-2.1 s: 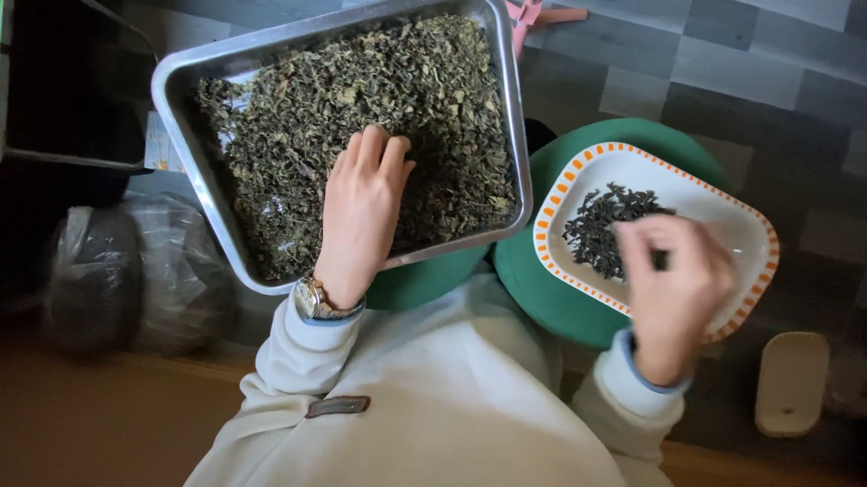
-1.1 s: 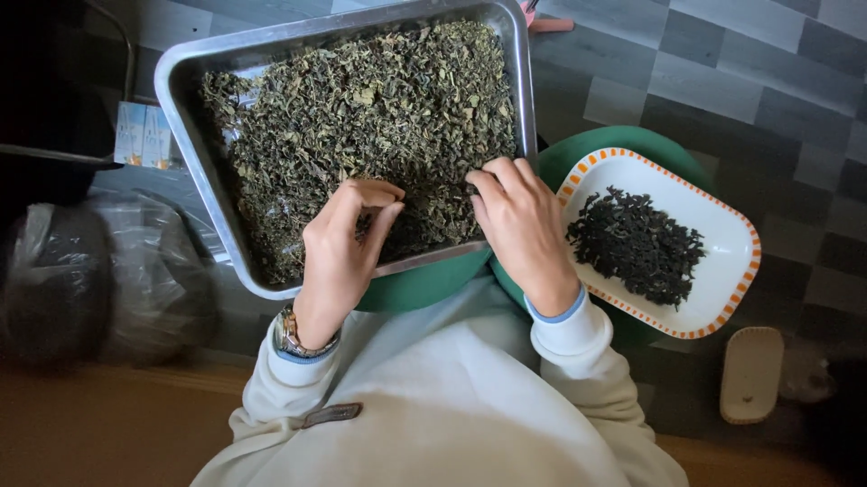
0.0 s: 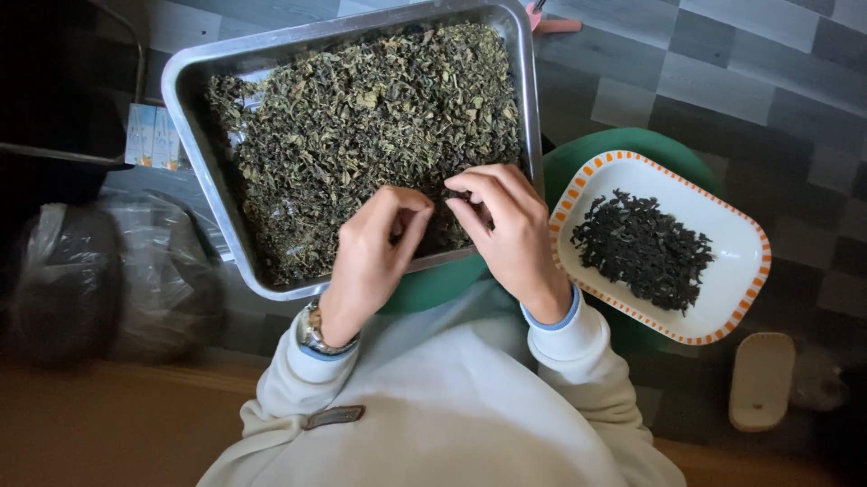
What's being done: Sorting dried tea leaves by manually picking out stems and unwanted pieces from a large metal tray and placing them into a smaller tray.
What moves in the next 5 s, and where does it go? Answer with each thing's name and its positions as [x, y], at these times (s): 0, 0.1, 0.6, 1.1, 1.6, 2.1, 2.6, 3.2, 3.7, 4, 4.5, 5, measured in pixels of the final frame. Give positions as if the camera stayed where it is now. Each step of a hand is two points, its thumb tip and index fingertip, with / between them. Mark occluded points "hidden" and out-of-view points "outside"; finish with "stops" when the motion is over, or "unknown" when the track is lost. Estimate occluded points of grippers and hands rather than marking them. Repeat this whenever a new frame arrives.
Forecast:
dark dried tea leaf piece: [455, 195] [443, 197] [440, 201] [443, 197] [438, 204] [445, 204] hidden hidden hidden hidden hidden hidden
left hand: [426, 208]/[423, 207] [430, 204]/[427, 193] [428, 201]/[443, 189] [419, 195]/[426, 190] [428, 200]/[436, 200] [434, 208]/[442, 206] [547, 250]/[557, 251] [618, 281]/[643, 269] [456, 234]/[510, 160] [455, 230]/[496, 152] [386, 178]/[443, 152] [349, 142]/[408, 107]
right hand: [453, 193]/[449, 183] [448, 198]/[444, 185] [446, 202]/[447, 188] [450, 191]/[454, 185] [447, 199]/[439, 192] [450, 202]/[447, 202] [607, 243]/[606, 244] [686, 270]/[693, 281] [658, 263]/[660, 266] [650, 262]/[652, 265] [640, 263]/[644, 264] [557, 243]/[567, 242]

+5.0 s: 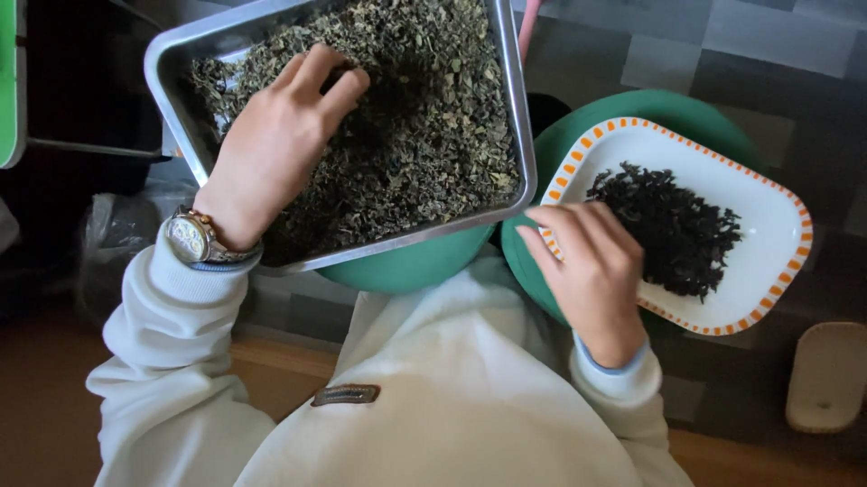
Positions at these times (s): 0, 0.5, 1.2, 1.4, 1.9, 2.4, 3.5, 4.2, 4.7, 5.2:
dark dried tea leaf piece: hidden hidden hidden hidden [453, 182] [450, 181] [452, 207] hidden hidden hidden
left hand: [305, 119]/[357, 77] [359, 142]/[347, 142] [358, 199]/[337, 194] [361, 196]/[338, 191] [389, 172]/[383, 176] [425, 189]/[420, 182] [439, 222]/[447, 216] [330, 184]/[312, 188] [326, 144]/[313, 149] [360, 137]/[349, 118]
right hand: [523, 218]/[532, 216] [476, 192]/[482, 204] [457, 183]/[459, 177] [454, 181]/[457, 179] [461, 180]/[455, 176] [454, 179]/[453, 169] [479, 218]/[479, 207] [702, 227]/[693, 221] [619, 222]/[616, 216] [599, 218]/[594, 216]

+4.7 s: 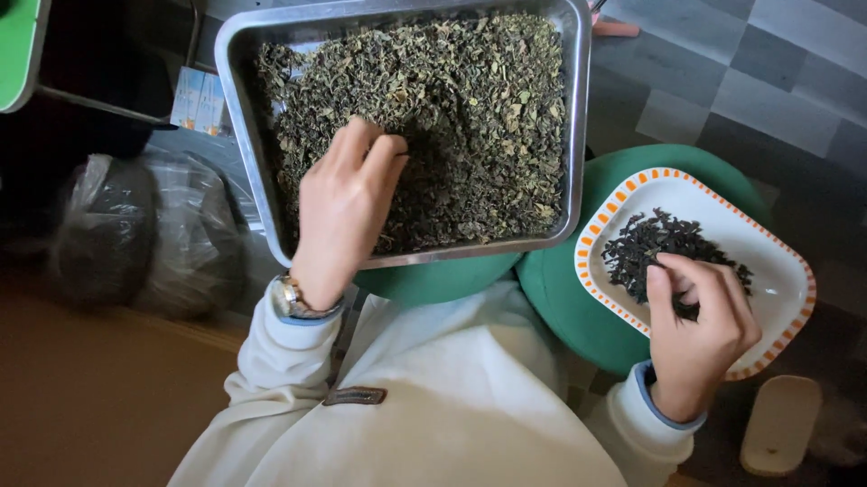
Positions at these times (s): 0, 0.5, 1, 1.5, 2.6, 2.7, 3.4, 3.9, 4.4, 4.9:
left hand: [401, 148]/[390, 151] [431, 146]/[427, 127] [403, 152]/[426, 148] [456, 171]/[452, 166] [454, 184]/[463, 173] [459, 187]/[464, 173] [467, 186]/[477, 180] [463, 187]/[469, 167] [465, 191]/[463, 168] [465, 195]/[459, 166]
right hand: [663, 262]/[663, 257] [646, 256]/[642, 254] [637, 255]/[636, 254] [535, 233]/[544, 223] [484, 187]/[481, 179] [483, 190]/[481, 180] [491, 189]/[485, 183] [487, 195]/[484, 188] [487, 197]/[485, 190] [486, 190]/[482, 184]

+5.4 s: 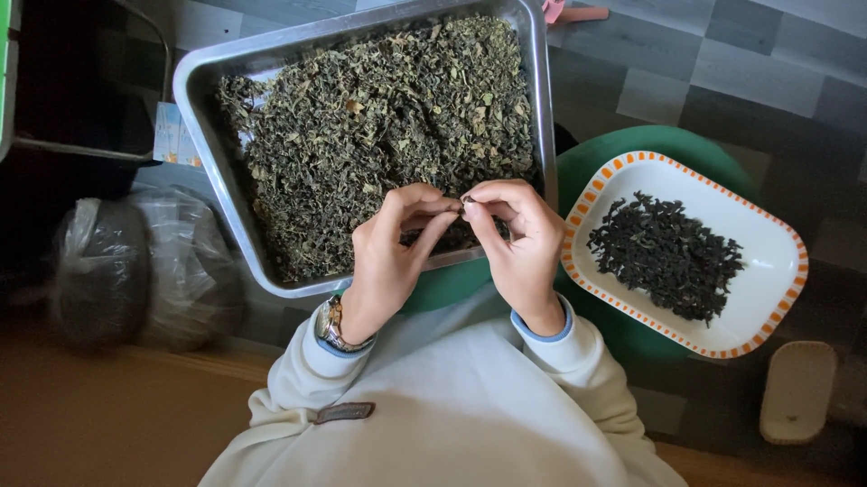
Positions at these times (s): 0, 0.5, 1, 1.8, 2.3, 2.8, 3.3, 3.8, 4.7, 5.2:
dried tea leaf with thin stem: [465, 202] [524, 213] hidden hidden hidden hidden hidden hidden hidden hidden
left hand: [451, 217]/[437, 193] [316, 189]/[307, 187] [380, 236]/[318, 168] [350, 193]/[396, 140] [365, 189]/[417, 127] [347, 186]/[355, 175] [378, 192]/[369, 182] [382, 186]/[375, 179] [396, 189]/[385, 187] [460, 242]/[460, 242]
right hand: [474, 199]/[475, 197] [532, 217]/[534, 218] [704, 246]/[717, 234] [621, 237]/[629, 224] [615, 236]/[622, 225] [589, 233]/[595, 222] [573, 239]/[578, 241] [562, 246]/[567, 241] [555, 247]/[559, 244] [474, 240]/[475, 226]

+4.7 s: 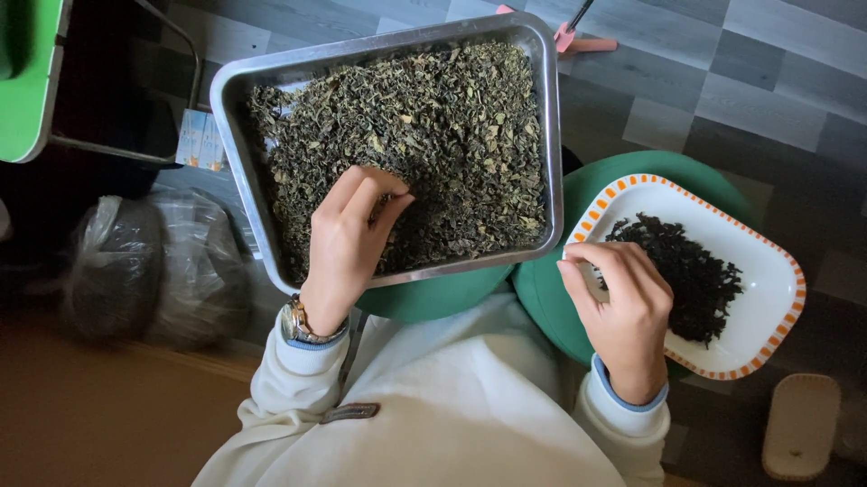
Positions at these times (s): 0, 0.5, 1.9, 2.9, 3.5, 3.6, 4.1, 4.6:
left hand: [413, 193]/[403, 190] [472, 244]/[472, 244] [467, 240]/[460, 235] [485, 263]/[463, 235] [371, 251]/[324, 223] [369, 267]/[320, 232] [387, 247]/[341, 194] [401, 234]/[369, 165]
right hand: [562, 254]/[566, 250] [485, 244]/[487, 230] [490, 242]/[489, 244] [496, 250]/[494, 255] [703, 272]/[707, 260] [644, 244]/[651, 236] [452, 195]/[445, 147] [449, 191]/[441, 152]

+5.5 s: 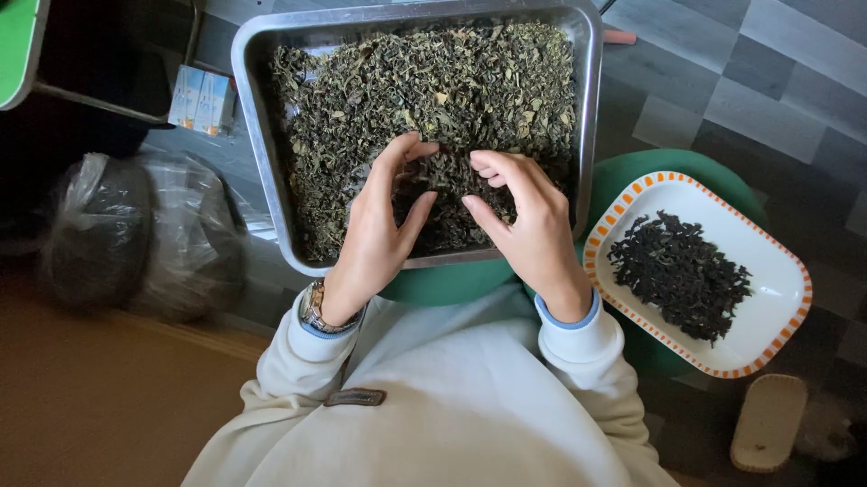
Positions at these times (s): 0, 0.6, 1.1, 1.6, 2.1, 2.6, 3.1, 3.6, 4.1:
left hand: [428, 190]/[414, 129] [423, 183]/[408, 133] [431, 191]/[421, 142] [436, 195]/[429, 145] [437, 195]/[429, 147] [437, 198]/[428, 146] [437, 193]/[434, 158] stops
right hand: [468, 194]/[476, 153] [466, 193]/[469, 163] [445, 188]/[431, 188] [453, 184]/[451, 186] [450, 184]/[448, 188] [451, 180]/[443, 177] [451, 181]/[446, 182] [450, 187]/[451, 183] [450, 183]/[443, 181]

